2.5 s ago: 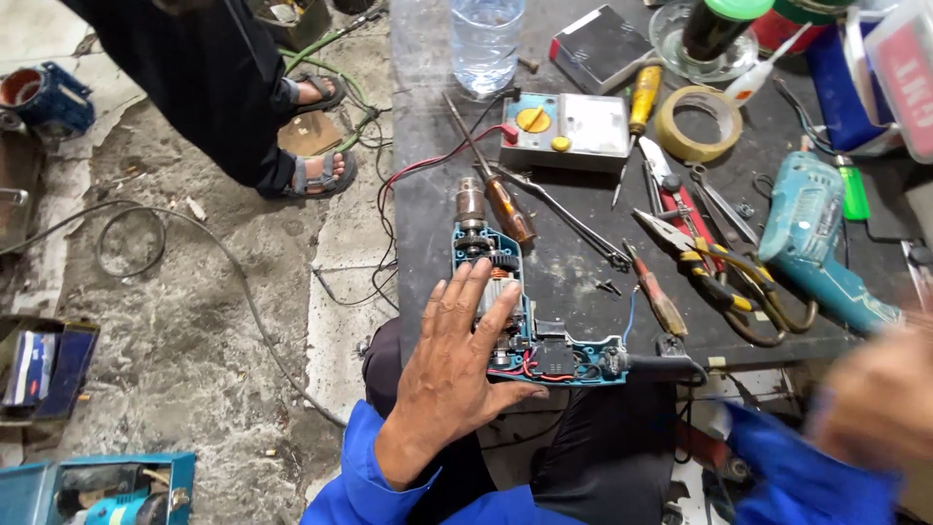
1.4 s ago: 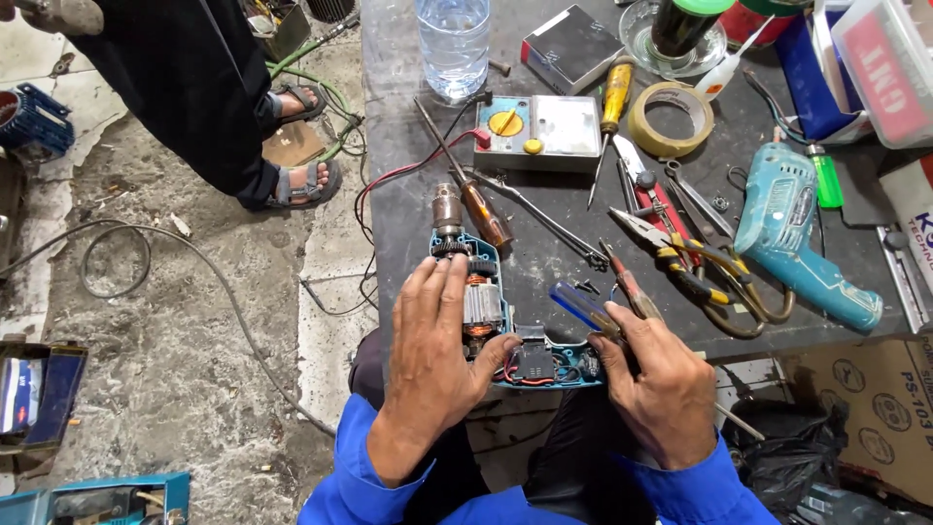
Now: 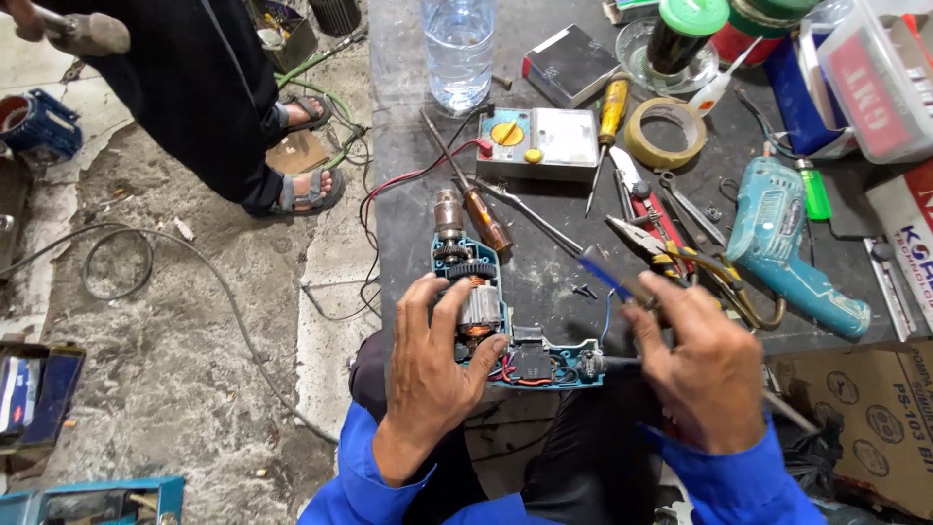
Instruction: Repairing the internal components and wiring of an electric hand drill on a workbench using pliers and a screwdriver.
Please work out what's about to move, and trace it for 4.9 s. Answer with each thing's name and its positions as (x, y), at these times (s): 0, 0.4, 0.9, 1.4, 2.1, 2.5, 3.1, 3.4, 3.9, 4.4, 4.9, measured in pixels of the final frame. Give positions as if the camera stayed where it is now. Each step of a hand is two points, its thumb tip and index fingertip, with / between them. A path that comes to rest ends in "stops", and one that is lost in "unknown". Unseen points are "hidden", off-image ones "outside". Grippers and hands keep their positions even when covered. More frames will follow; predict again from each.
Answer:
blue-handled long screwdriver: (678, 330) (677, 269) (628, 267) stops
left hand: (503, 336)/(465, 281) (503, 342)/(472, 297) (463, 320)/(456, 290) (457, 312)/(450, 286) (457, 231)/(430, 201) (460, 236)/(430, 199) (455, 239)/(423, 192) (456, 239)/(415, 189) (408, 289)/(417, 323) (417, 319)/(422, 283) (491, 348)/(482, 306)
right hand: (626, 312)/(647, 273) (633, 261)/(634, 222) (496, 360)/(496, 291) (464, 381)/(479, 310) (463, 378)/(478, 309) (463, 378)/(478, 308) (465, 378)/(478, 308) (467, 379)/(477, 310) (476, 398)/(499, 317) (655, 308)/(657, 278) (618, 291)/(625, 265)

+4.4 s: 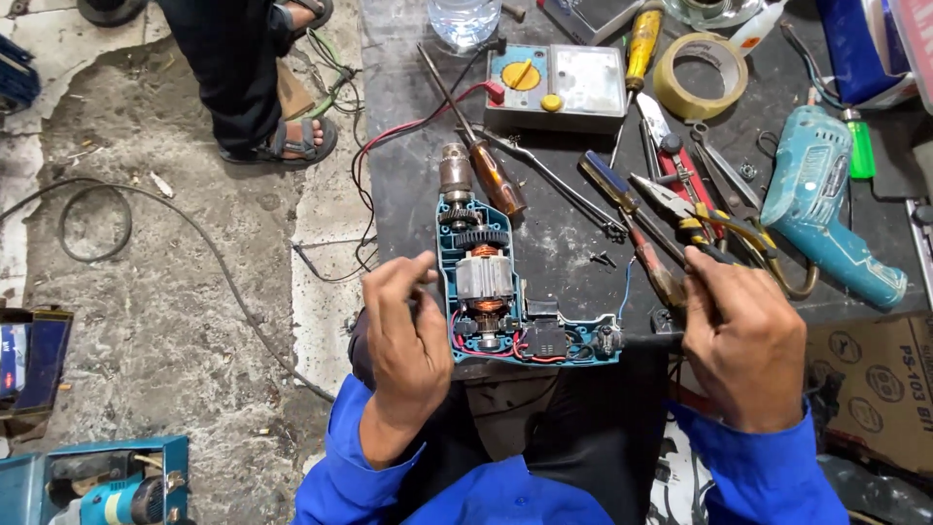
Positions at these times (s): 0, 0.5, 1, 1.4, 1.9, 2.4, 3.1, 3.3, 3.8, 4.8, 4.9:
long thin silver metal tool: (560, 184) (560, 184) (560, 184) (560, 184) (555, 174) (665, 179) (676, 164) stops
left hand: (423, 297)/(429, 258) (507, 330)/(497, 283) (512, 328)/(500, 282) (512, 325)/(502, 281) stops
right hand: (685, 282)/(690, 249) (643, 261)/(652, 233) (622, 224)/(617, 229) (604, 242)/(600, 251) (612, 211)/(609, 202) (752, 211)/(732, 216) (707, 229)/(698, 209) (604, 272)/(595, 248) (542, 300)/(525, 290) (624, 229)/(623, 228) (621, 233)/(625, 231)

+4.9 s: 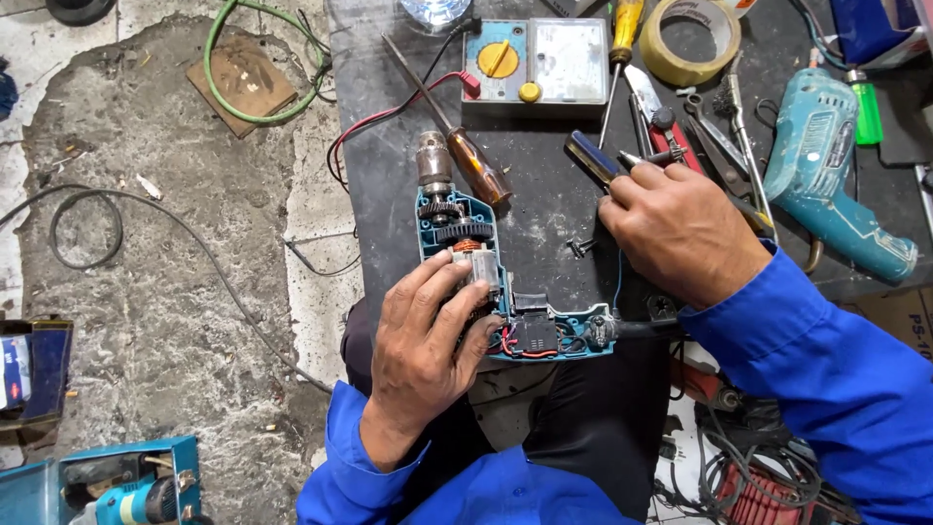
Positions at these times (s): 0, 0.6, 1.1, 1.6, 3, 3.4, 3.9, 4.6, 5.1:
left hand: (499, 316)/(485, 280) (425, 311)/(446, 294) (430, 310)/(452, 299) (414, 309)/(436, 310) (403, 302)/(422, 295) (405, 300)/(423, 291) (396, 284)/(406, 277) (402, 280)/(406, 263) (403, 277)/(407, 263)
right hand: (612, 216)/(617, 214) (612, 205)/(619, 218) (668, 173)/(663, 174) (661, 236)/(660, 227) (653, 290)/(636, 268) (630, 289)/(621, 278) (612, 288)/(606, 276) (608, 291)/(601, 277) (605, 289)/(598, 274)

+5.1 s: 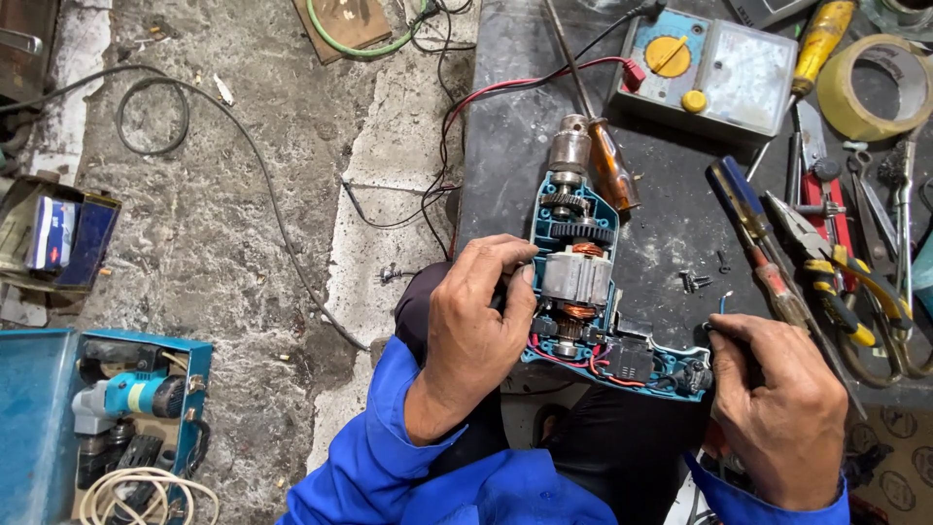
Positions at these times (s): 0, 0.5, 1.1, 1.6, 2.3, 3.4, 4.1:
red multimeter test lead: (507, 85) (507, 85) (507, 85) (507, 85) (507, 85) (507, 85) (470, 97)
black multimeter test lead: (445, 153) (445, 153) (445, 153) (445, 153) (445, 153) (445, 153) (455, 119)
left hand: (524, 268)/(533, 254) (527, 270)/(539, 255) (539, 268)/(549, 256) (566, 269)/(557, 248) (557, 271)/(555, 252) (582, 285)/(556, 252) (460, 146)/(475, 138)
right hand: (717, 336)/(714, 318) (716, 319)/(720, 306) (778, 348)/(782, 330) (726, 395)/(745, 365) (725, 400)/(743, 365) (727, 394)/(746, 369) (742, 386)/(740, 361)

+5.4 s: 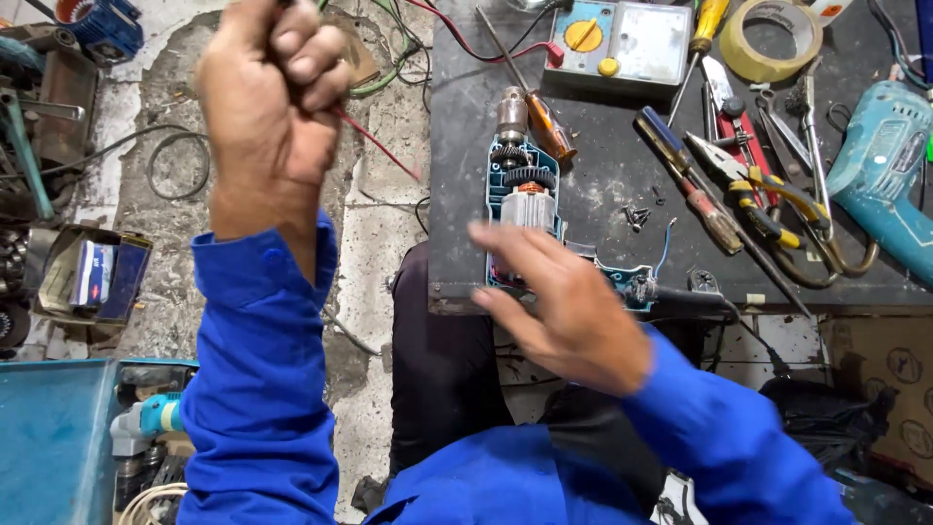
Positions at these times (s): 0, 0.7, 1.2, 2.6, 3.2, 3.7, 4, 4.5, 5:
red multimeter test lead: (364, 134) (543, 133) (483, 150) (414, 202) (440, 273) (441, 256) (463, 250) (504, 279) (455, 288)
black multimeter test lead: (437, 26) (499, 120) (442, 119) (567, 330) (617, 362) (582, 337) (562, 321) (571, 324) (580, 418)
grey drill power cord: (751, 330) (751, 330) (751, 330) (751, 330) (751, 330) (751, 330) (751, 330) (655, 340) (737, 384)
left hand: outside/(274, 13) (479, 279)/(495, 247) (471, 306)/(483, 312) (384, 264)/(368, 281) (363, 359)/(343, 325) (545, 367)/(566, 330) (552, 350)/(568, 326) (562, 342)/(583, 329) (605, 406)/(613, 402)
right hand: (477, 292)/(475, 232) (519, 203)/(476, 234) (506, 248)/(449, 218) (689, 406)/(672, 386) (721, 389)/(714, 365) (537, 411)/(523, 398) (597, 407)/(587, 387) (569, 356)/(573, 352) (647, 400)/(631, 407)

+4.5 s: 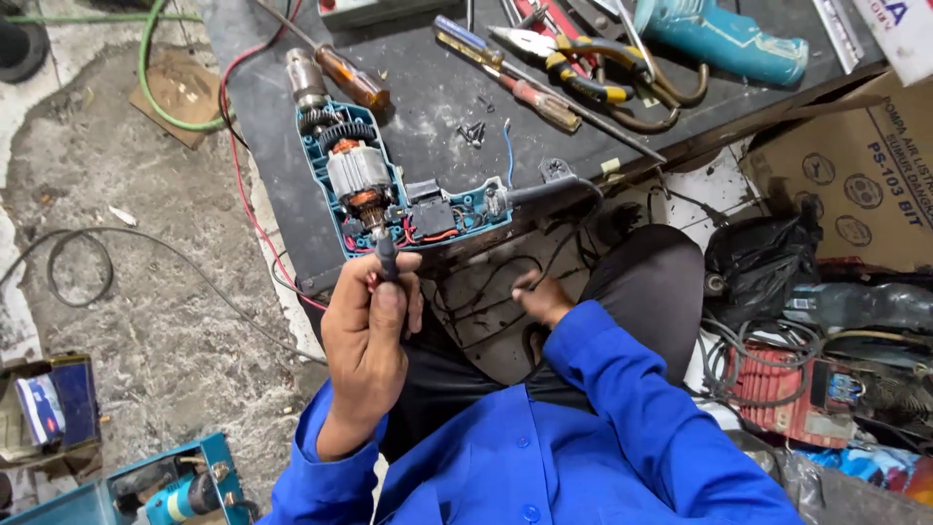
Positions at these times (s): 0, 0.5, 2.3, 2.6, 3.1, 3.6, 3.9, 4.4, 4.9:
red multimeter test lead: (270, 248) (264, 274) (279, 297) (295, 310) (279, 304) (276, 301) (289, 317) (288, 330) (248, 331)
black multimeter test lead: (386, 262) (454, 346) (481, 317) (551, 344) (459, 324) (461, 317) (469, 321) (438, 314) (389, 341)
grey drill power cord: (569, 241) (606, 251) (635, 289) (619, 361) (525, 316) (532, 284) (509, 276) (496, 299) (489, 305)
left hand: (389, 284)/(415, 262) (478, 325)/(489, 318) (481, 323)/(497, 311) (511, 351)/(544, 314) (478, 333)/(492, 296) (453, 328)/(479, 297) (461, 332)/(483, 305) (446, 314)/(453, 299) (428, 325)/(425, 308)
right hand: (512, 289)/(515, 283) (566, 300)/(558, 312) (803, 290)/(776, 224) (524, 369)/(519, 353) (676, 317)/(638, 317) (595, 308)/(582, 245) (510, 308)/(484, 313) (610, 262)/(575, 265) (618, 249)/(577, 272)

